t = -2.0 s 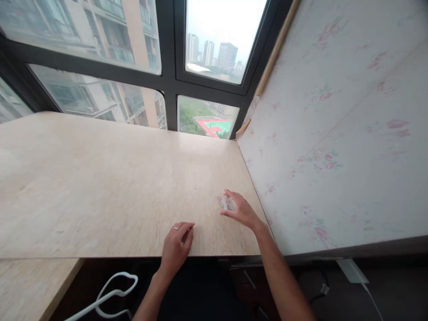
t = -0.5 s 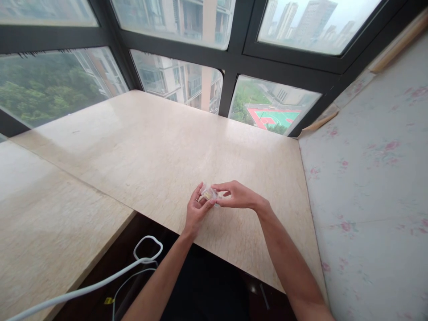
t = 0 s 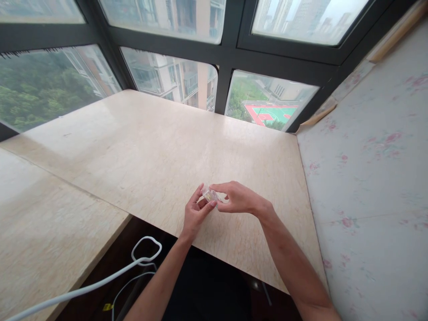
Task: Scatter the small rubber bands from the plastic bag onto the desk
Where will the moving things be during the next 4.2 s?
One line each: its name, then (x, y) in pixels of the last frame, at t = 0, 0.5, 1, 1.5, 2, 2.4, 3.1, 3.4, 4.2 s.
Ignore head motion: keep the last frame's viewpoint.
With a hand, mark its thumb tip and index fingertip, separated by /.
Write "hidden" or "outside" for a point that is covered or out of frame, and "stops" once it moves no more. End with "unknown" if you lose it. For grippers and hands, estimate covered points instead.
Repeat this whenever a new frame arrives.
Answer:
small clear plastic container: (209, 195) (208, 198) (209, 202) (201, 201) (149, 179) (112, 156) (101, 143) (132, 150) (272, 224)
small clear plastic lid: (212, 193) (213, 196) (216, 196) (220, 179) (225, 180) (226, 181) (226, 179) (227, 180) (301, 215)
bunch of small colored rubber bands: (209, 196) (208, 199) (209, 203) (202, 202) (149, 179) (141, 173) (130, 163) stops
left hand: (214, 202)/(204, 184) (212, 204)/(204, 185) (209, 207)/(203, 186) (195, 199)/(200, 188) (134, 174)/(149, 170) (115, 146)/(116, 150) (99, 130)/(107, 138) (123, 144)/(123, 144) (281, 240)/(273, 212)
right hand: (218, 203)/(214, 202) (217, 205)/(217, 204) (220, 203)/(219, 203) (225, 180)/(218, 179) (229, 177)/(224, 175) (230, 177)/(225, 175) (229, 178)/(225, 174) (230, 177)/(225, 175) (300, 219)/(304, 215)

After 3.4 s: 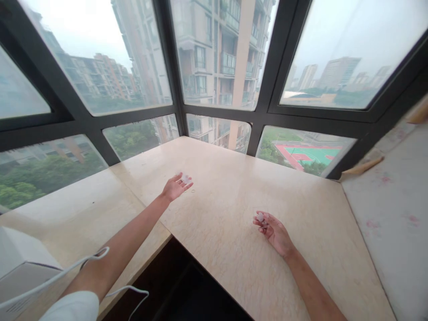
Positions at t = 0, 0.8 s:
small clear plastic container: (186, 179) (318, 284)
small clear plastic lid: (260, 218) (362, 287)
left hand: (182, 174)/(182, 174) (332, 311)/(318, 269)
right hand: (263, 216)/(258, 213) (362, 293)/(367, 289)

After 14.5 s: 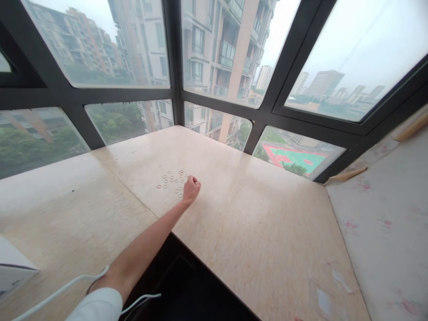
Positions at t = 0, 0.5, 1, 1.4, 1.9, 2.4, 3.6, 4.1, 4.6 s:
bunch of small colored rubber bands: (173, 181) (173, 181) (175, 181) (183, 182) (200, 189) (193, 187) (197, 187) stops
left hand: (197, 183)/(198, 183) (262, 250)/(260, 270) (193, 187)/(185, 180) (200, 191)/(193, 183) (207, 203)/(209, 193) (198, 197)/(197, 189) (242, 218)/(242, 222) (254, 248)/(246, 263) (250, 260)/(250, 258)

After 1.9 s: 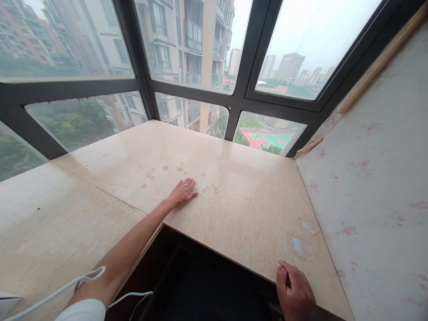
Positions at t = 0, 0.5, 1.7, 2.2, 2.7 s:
left hand: (196, 192)/(196, 183) (186, 189)/(184, 182) (230, 198)/(230, 202) (242, 220)/(237, 234) (240, 230)/(240, 229)

